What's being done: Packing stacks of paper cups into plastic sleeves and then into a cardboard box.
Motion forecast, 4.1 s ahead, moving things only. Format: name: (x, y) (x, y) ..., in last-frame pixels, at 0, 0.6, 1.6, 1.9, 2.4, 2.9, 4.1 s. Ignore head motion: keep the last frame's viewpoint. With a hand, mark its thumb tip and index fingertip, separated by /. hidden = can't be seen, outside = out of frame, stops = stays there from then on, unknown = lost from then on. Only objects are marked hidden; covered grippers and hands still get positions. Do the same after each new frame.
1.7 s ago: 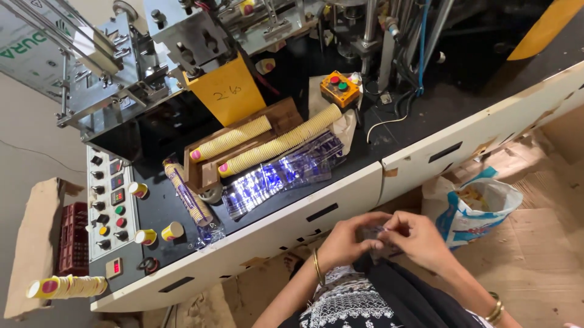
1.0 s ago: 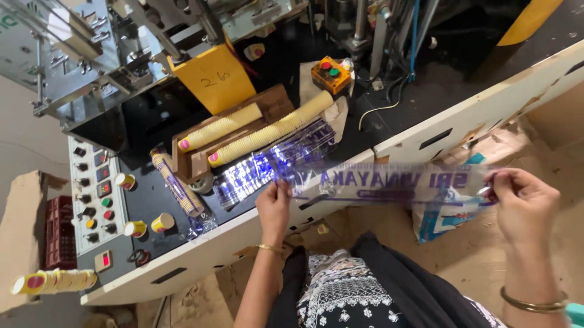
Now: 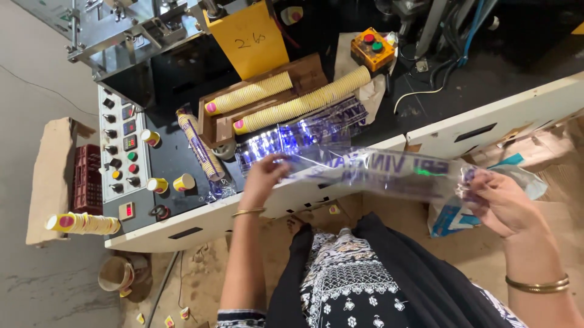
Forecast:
clear plastic sleeve with purple print: (379, 173) (379, 189) (373, 208) (375, 183) (361, 131) (318, 120) (270, 87)
stack of yellow paper cups: (248, 94) (248, 94) (248, 94) (248, 94) (248, 94) (247, 89) (219, 123)
left hand: (279, 166)/(277, 167) (374, 182)/(370, 177) (356, 175)/(354, 173) (365, 192)/(362, 187) (243, 135)/(241, 132) (211, 110)/(210, 104) (216, 86)/(224, 75)
right hand: (471, 188)/(471, 186) (392, 178)/(397, 182) (386, 185)/(381, 183) (402, 160)/(400, 159) (349, 93)/(347, 93) (287, 91)/(290, 95) (241, 123)/(235, 124)

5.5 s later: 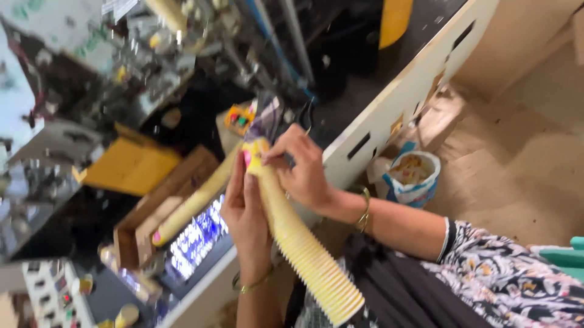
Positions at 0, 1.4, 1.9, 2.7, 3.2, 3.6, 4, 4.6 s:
clear plastic sleeve with purple print: (265, 120) (298, 270) (306, 267) (308, 272) (303, 263) (305, 270) (264, 291) outside
left hand: (251, 176)/(241, 154) (289, 261)/(279, 270) (281, 279)/(282, 261) (302, 274)/(301, 266) (292, 260)/(290, 251) (300, 274)/(302, 275) (264, 293)/(263, 289) outside
right hand: (265, 156)/(272, 155) (290, 252)/(301, 245) (313, 258)/(310, 257) (300, 259)/(300, 257) (307, 264)/(309, 257) (309, 269)/(306, 262) (271, 301)/(278, 291) outside

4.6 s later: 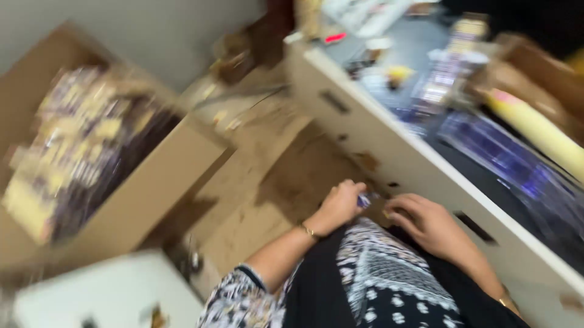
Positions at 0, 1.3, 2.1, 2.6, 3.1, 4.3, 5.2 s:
long stack of yellow paper cups: (543, 132) (540, 136) (548, 85) (540, 78) (551, 75) (535, 65) (535, 65)
short stack of yellow paper cups: hidden hidden hidden hidden outside (531, 132) (540, 123)
left hand: (359, 203)/(360, 191) (466, 90)/(483, 81) (472, 63)/(497, 36) (550, 104)/(575, 85) (554, 107)/(577, 87) (519, 120)/(521, 109) (465, 31)/(466, 17)
right hand: (396, 216)/(393, 210) outside (570, 141)/outside (538, 116)/(571, 105) (560, 117)/outside (514, 138)/(540, 128) (535, 135)/(538, 131)

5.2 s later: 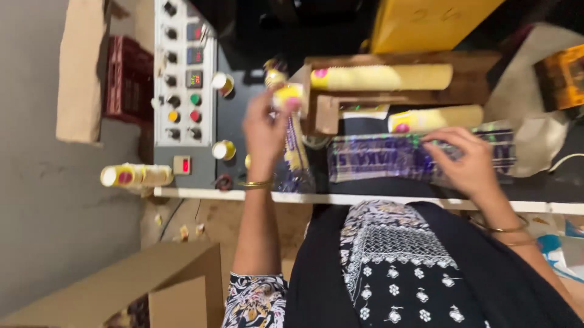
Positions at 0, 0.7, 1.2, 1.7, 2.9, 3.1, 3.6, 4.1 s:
long stack of yellow paper cups: (381, 77) (381, 77) (364, 75) (369, 71) (373, 81) stops
single yellow paper cup: (288, 97) (252, 136) stops
single yellow paper cup: hidden hidden (413, 81) (483, 86) hidden hidden hidden hidden
clear plastic sleeve with purple print: hidden hidden hidden hidden (410, 152) (415, 146) (431, 132) (469, 136)
left hand: (294, 108)/(285, 90) (316, 110)/(314, 101) (419, 90)/(426, 61) (409, 89)/(414, 64) (376, 163)/(382, 148) (388, 156)/(385, 131) (433, 167)/(390, 104) (396, 119)/(395, 111)
right hand: (425, 149)/(426, 142) (430, 77)/(430, 74) (419, 84)/(422, 80) (491, 95)/(495, 91) (425, 165)/(428, 161) (430, 159)/(439, 157) (452, 141)/(456, 135) (501, 150)/(541, 120)

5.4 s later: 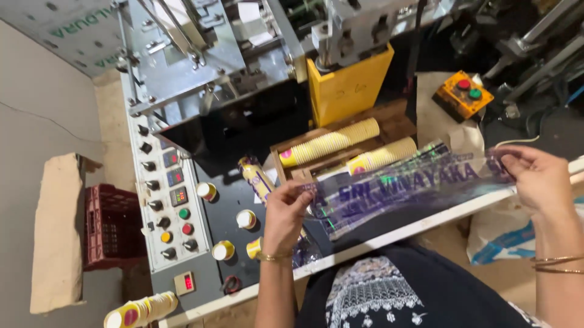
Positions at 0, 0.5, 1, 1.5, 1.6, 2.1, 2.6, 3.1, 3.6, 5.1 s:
clear plastic sleeve with purple print: (408, 182) (403, 183) (435, 190) (452, 213) (457, 217) (479, 226) (480, 177) (435, 184) (405, 180) (424, 227)
left hand: (309, 187)/(312, 189) (299, 182)/(301, 177) (360, 260)/(372, 230) (443, 227)/(435, 210) (459, 225)/(451, 213) (503, 242)/(489, 217) (376, 211)/(375, 207) (325, 182)/(327, 191) (309, 184)/(306, 184) (410, 211)/(397, 226)
right hand: (503, 155)/(496, 152) (509, 155)/(497, 160) (515, 154)/(509, 153) (470, 214)/(474, 214) (462, 219)/(467, 221) (490, 216)/(492, 221) (579, 144)/(574, 146) (531, 162)/(529, 167) (502, 170)/(494, 170) (434, 209)/(425, 206)

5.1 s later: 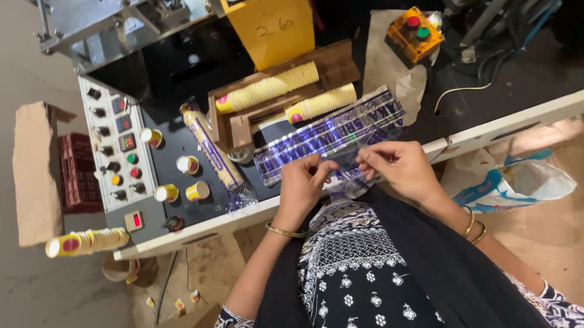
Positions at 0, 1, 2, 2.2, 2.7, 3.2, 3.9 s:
long stack of yellow paper cups: (267, 87) (267, 87) (267, 87) (267, 87) (275, 91) (282, 90) (298, 150)
clear plastic sleeve with purple print: (351, 178) (355, 178) (382, 122) (367, 118) (358, 112) (360, 104) (375, 90)
left hand: (337, 162)/(326, 177) (348, 164)/(346, 159) (288, 135)/(285, 126) (239, 112)/(236, 107) (233, 107)/(227, 97) (222, 103)/(220, 80) (280, 66)/(288, 41)
right hand: (362, 159)/(356, 157) (356, 163)/(354, 151) (389, 80)/(383, 79) (357, 60)/(352, 59) (327, 72)/(329, 79) (361, 80)/(356, 76) (372, 52)/(375, 45)

